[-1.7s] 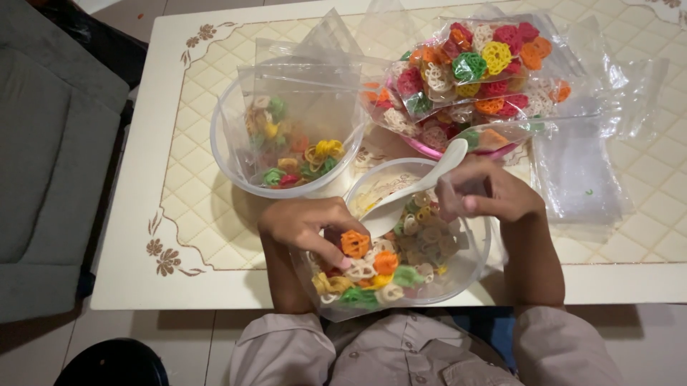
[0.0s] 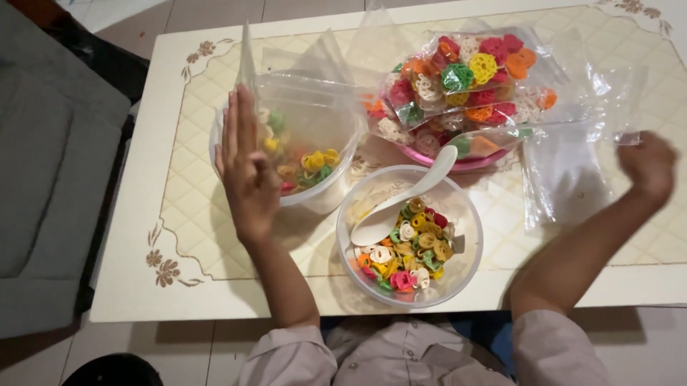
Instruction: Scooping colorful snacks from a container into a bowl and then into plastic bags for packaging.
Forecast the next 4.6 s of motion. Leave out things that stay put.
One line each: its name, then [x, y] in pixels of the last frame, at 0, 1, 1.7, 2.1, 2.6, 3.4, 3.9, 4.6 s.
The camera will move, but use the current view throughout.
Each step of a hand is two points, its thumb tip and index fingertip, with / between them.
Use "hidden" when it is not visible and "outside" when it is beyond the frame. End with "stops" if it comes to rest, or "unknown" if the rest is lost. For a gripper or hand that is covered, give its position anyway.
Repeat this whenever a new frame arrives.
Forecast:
clear plastic bag full of colorful snacks: [247, 107] [233, 119] stops
clear plastic bag: [574, 166] hidden [455, 164] [465, 122] [491, 218] [370, 192] [349, 210] [350, 202]
left hand: [253, 156]/[242, 93] [403, 208]/[392, 147] [400, 185]/[387, 188] [425, 244]/[389, 231] [362, 182]/[366, 149] [341, 205]/[272, 166] [422, 278]/[401, 182] [426, 252]/[402, 160]

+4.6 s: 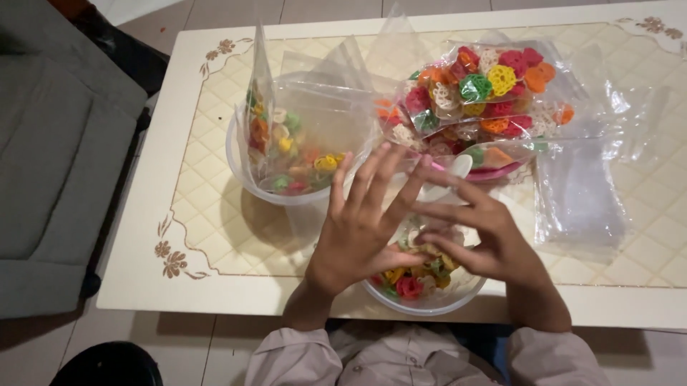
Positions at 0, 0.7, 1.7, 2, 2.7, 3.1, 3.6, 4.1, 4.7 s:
white plastic spoon: [451, 175] [451, 175] [455, 169] [406, 231] [476, 182] [479, 160] [422, 232] [459, 200] [461, 193]
clear plastic bag: [365, 204] [376, 191] [329, 218] [329, 216] [330, 218] [327, 219] [330, 215] stops
left hand: [438, 259]/[422, 165] [434, 254]/[400, 148] [396, 249]/[359, 156] [395, 246]/[366, 159] [400, 237]/[370, 162] [400, 224]/[348, 140] [403, 229]/[361, 145] [391, 225]/[355, 149] [398, 230]/[359, 146]
right hand: [423, 237]/[416, 206] [445, 216]/[436, 182] [434, 210]/[406, 202] [432, 229]/[437, 220] [515, 178]/[524, 182] [515, 163]/[535, 189] [438, 218]/[447, 225] [496, 197]/[487, 190] [490, 200]/[481, 185]

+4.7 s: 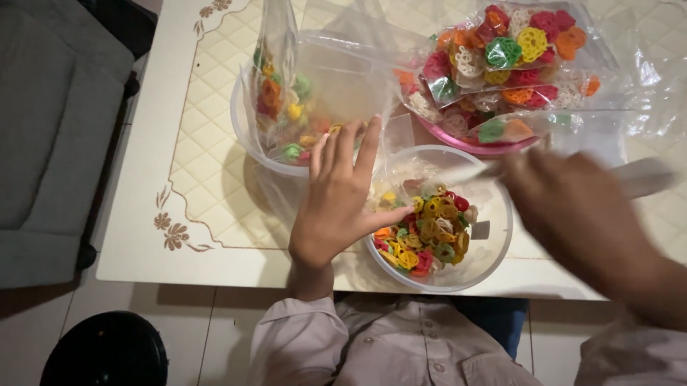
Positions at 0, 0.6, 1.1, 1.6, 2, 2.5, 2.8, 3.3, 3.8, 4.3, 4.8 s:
white plastic spoon: [488, 172] [434, 212] [480, 197] [502, 212] [476, 151] [427, 191] [420, 200] [453, 203] [439, 206] stops
clear plastic bag: [343, 191] [339, 193] [336, 194] [339, 194] [347, 186] [360, 173] [363, 184] [376, 211] [410, 216] [420, 223] [442, 178]
left hand: [415, 209]/[379, 118] [414, 215]/[382, 128] [406, 212]/[376, 128] [410, 216]/[381, 131] [419, 212]/[380, 121] [417, 201]/[352, 110] [419, 214]/[362, 134] [425, 236]/[390, 137] [450, 263]/[427, 157] [458, 265]/[405, 122] [295, 264]/[325, 149]
right hand: [516, 179]/[505, 163] [464, 197]/[469, 198] [504, 185]/[531, 199] [536, 194]/[524, 195] [523, 177]/[507, 150] [455, 193]/[446, 192] [469, 204]/[456, 197] [473, 201]/[478, 206] [468, 201]/[460, 169] [460, 237]/[478, 211] [522, 181]/[527, 160]

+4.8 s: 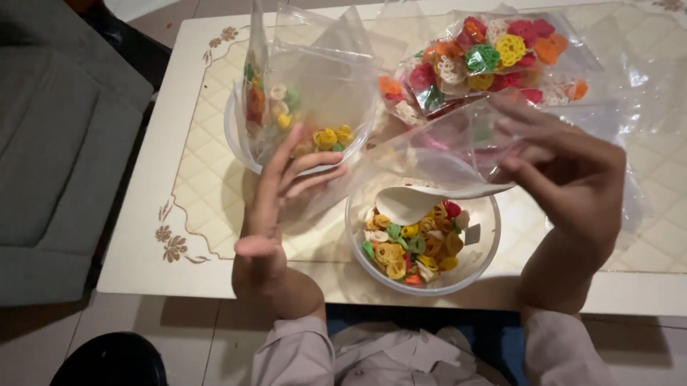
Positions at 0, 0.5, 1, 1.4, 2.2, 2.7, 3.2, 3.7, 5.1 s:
white plastic spoon: [429, 199] [429, 199] [429, 199] [429, 199] [429, 199] [422, 193] [415, 197] [413, 230] [461, 240]
clear plastic bag: [413, 161] [407, 154] [384, 164] [350, 207] [389, 206] [380, 207] [362, 201] [359, 203] [346, 203]
left hand: [262, 237]/[300, 136] [306, 160]/[314, 129] [296, 163]/[244, 127] [442, 262]/[400, 140] [438, 248]/[374, 132] [429, 258]/[387, 134] [412, 250]/[358, 131] [414, 257]/[365, 135] [411, 245]/[360, 134]
right hand: [498, 167]/[501, 145] [490, 182]/[500, 114] [488, 176]/[484, 122] [424, 221]/[406, 165] [452, 201]/[444, 175] [456, 194]/[462, 202] [451, 189]/[454, 188] [450, 212]/[460, 224] [481, 199]/[489, 192]

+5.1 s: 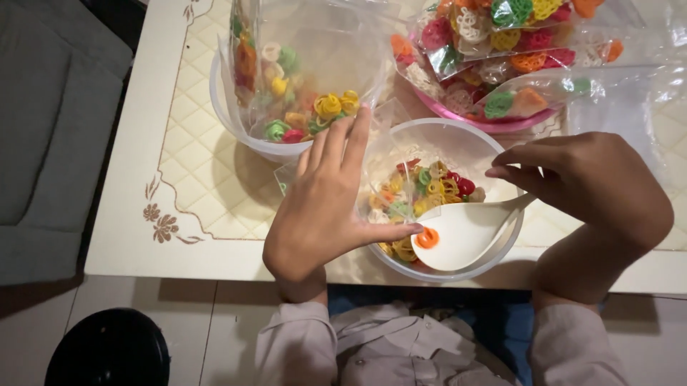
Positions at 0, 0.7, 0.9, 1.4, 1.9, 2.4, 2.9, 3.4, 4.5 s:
white plastic spoon: [478, 225] [516, 162] [468, 144] [524, 129] [425, 201] [451, 198] [503, 162] [505, 125] [455, 176]
clear plastic bag: [349, 184] [327, 187] [326, 182] [321, 183] [328, 181] stops
left hand: [421, 231]/[366, 104] [418, 201]/[376, 106] [429, 201]/[378, 104] [406, 205]/[343, 99] [404, 215]/[354, 108] [403, 212]/[353, 109] [405, 211]/[357, 109] [414, 217]/[359, 108] [411, 216]/[357, 108]
right hand: [499, 178]/[508, 170] [562, 134]/[561, 118] [509, 133]/[521, 106] [537, 203]/[574, 117] [448, 193]/[439, 184] [497, 178]/[493, 171] [555, 164]/[559, 147] [545, 133]/[557, 133] [506, 170]/[503, 154]

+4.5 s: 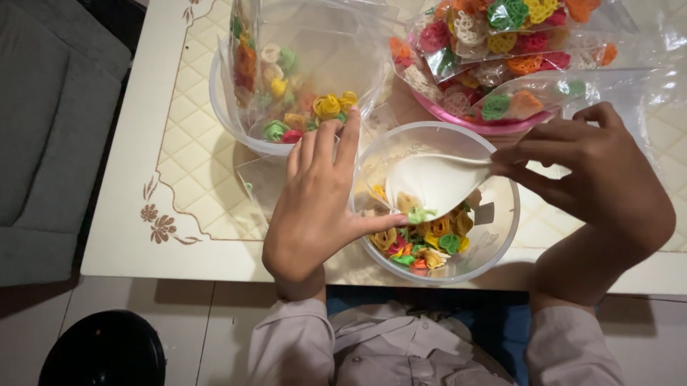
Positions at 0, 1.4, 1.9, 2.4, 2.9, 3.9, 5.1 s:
white plastic spoon: [451, 179] [507, 137] [512, 120] [434, 198] [430, 214] [520, 133] [434, 198]
left hand: [408, 218]/[354, 111] [419, 214]/[364, 109] [424, 218]/[360, 106] [423, 223]/[360, 108] [417, 222]/[360, 108] [426, 223]/[372, 112] [424, 231]/[379, 117]
right hand: [501, 173]/[498, 158] [551, 152]/[567, 140] [563, 142]/[575, 135] [459, 190]/[463, 192] [469, 202]/[464, 190] [572, 146]/[579, 141] [466, 185]/[463, 178]

